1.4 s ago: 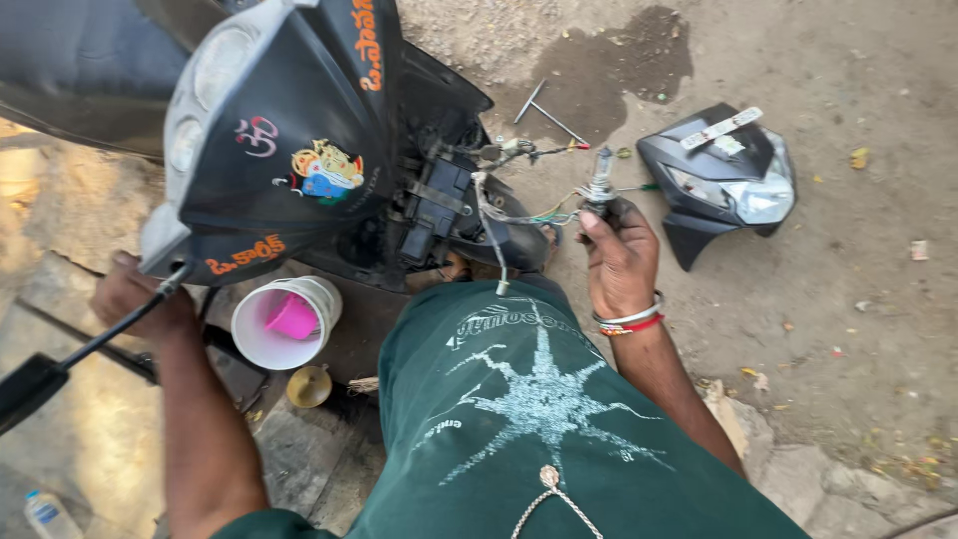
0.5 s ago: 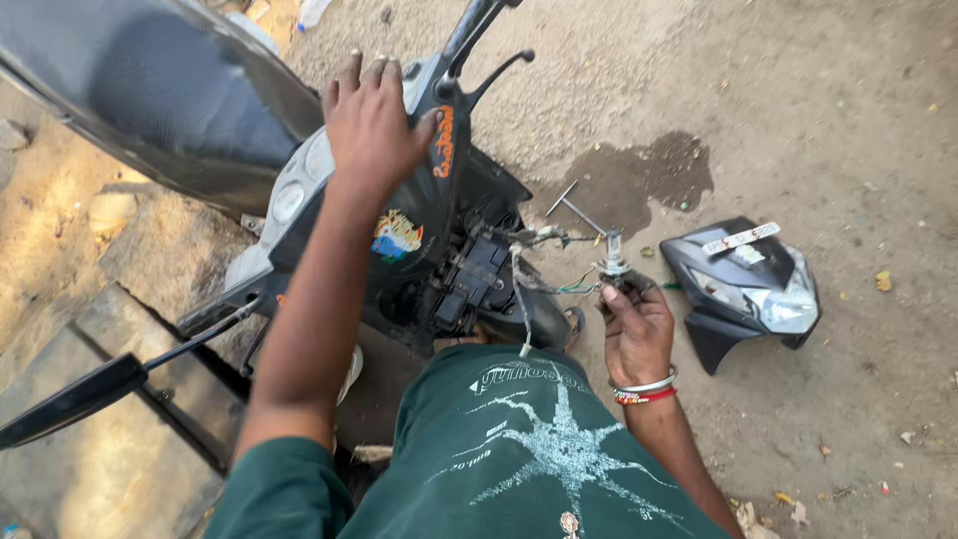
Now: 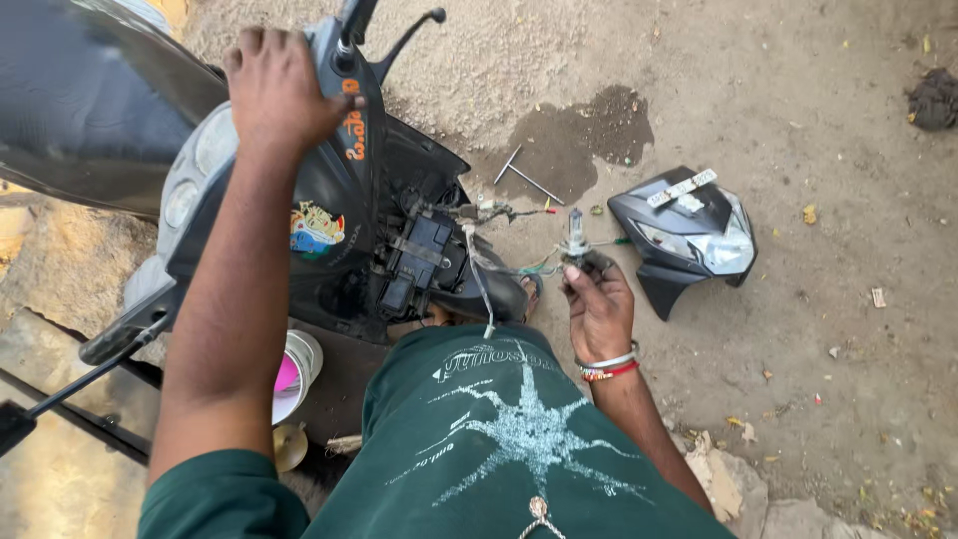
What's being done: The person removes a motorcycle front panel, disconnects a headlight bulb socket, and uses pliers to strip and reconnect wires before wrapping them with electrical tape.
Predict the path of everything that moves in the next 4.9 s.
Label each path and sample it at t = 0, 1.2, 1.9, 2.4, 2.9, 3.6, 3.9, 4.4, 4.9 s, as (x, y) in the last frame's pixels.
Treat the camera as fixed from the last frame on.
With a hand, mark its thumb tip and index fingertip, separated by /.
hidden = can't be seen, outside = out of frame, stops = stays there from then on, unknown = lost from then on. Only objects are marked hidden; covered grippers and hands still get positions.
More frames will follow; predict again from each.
headlight bulb in wired socket: (576, 247) (587, 252) (586, 259) (596, 262) (608, 265) (552, 271) (534, 273) (527, 278) (527, 282)
left hand: (359, 102)/(288, 24) (370, 83)/(306, 28) (367, 93)/(339, 71) unknown
right hand: (573, 271)/(583, 254) (586, 275)/(594, 261) (584, 285)/(595, 270) (592, 286)/(604, 271) (613, 270)/(610, 264) (540, 263)/(539, 263) (529, 266)/(525, 267) stops

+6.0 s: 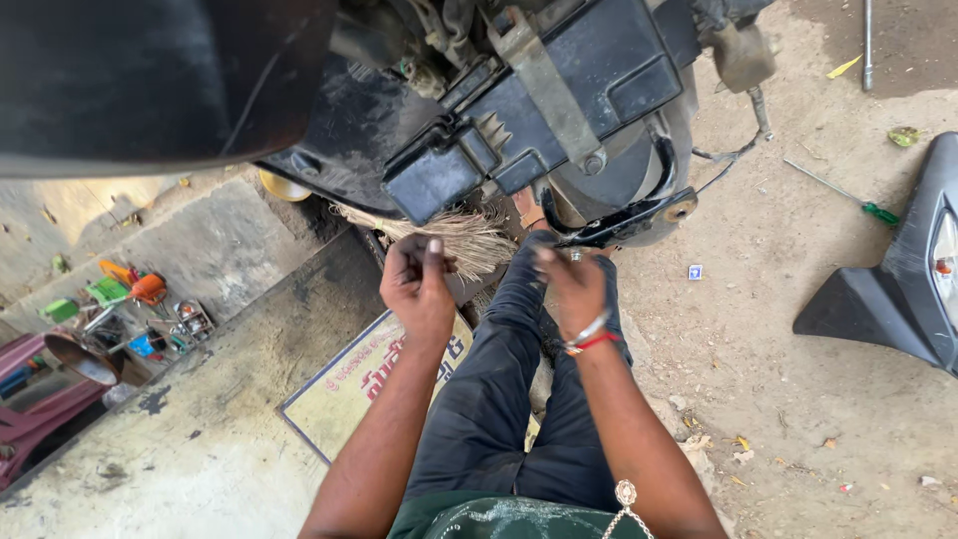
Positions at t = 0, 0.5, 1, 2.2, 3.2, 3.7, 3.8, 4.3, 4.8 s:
left hand: (435, 245)/(434, 247) (437, 239)/(436, 243) (457, 224)/(461, 223) outside (285, 430)/(304, 416) (76, 398)/(101, 402) (28, 407)/(61, 414) outside/(45, 364) outside/(14, 380)
right hand: (546, 254)/(541, 251) (462, 220)/(457, 224) (481, 264)/(482, 264) outside (100, 408)/(91, 320) outside outside outside outside

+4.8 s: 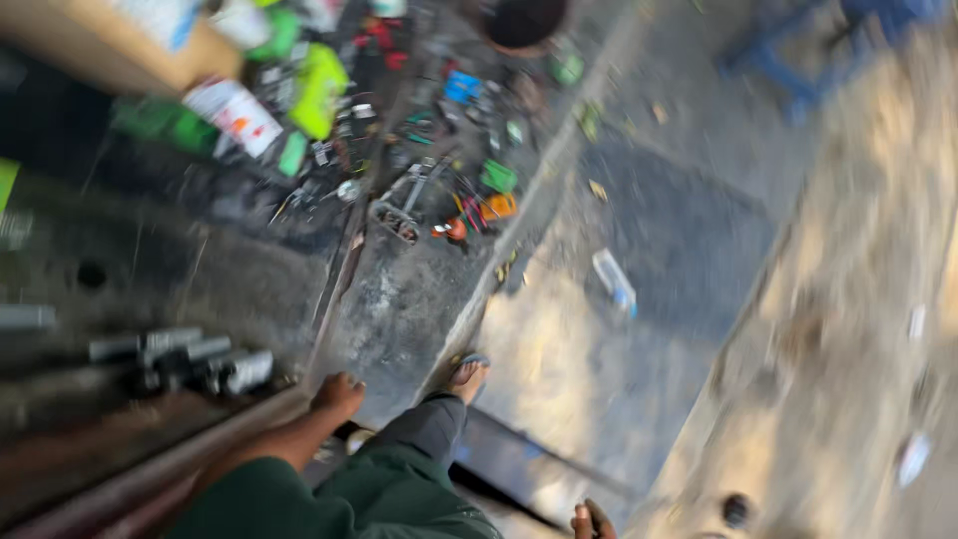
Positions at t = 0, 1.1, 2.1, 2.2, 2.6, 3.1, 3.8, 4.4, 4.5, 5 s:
red-handled pliers and screwdriver bunch: (472, 211) (472, 211) (542, 277) (549, 300) (457, 273) (451, 247) stops
green-handled wire cutter: (416, 127) (416, 127) (416, 127) (416, 127) (416, 127) (395, 138) (364, 153) stops
left hand: (370, 388)/(354, 383) (464, 254)/(453, 257) (449, 235)/(445, 247) (450, 234)/(452, 247) (414, 226)/(415, 234) (404, 210)/(408, 218) stops
right hand: (583, 497)/(590, 492) (473, 219)/(479, 213) (528, 261)/(534, 269) (533, 268)/(541, 275) (438, 159)/(440, 148) (417, 134)/(420, 131) (355, 166)/(357, 159) (354, 165)/(352, 152) (356, 165)/(356, 154) (361, 171)/(359, 159)

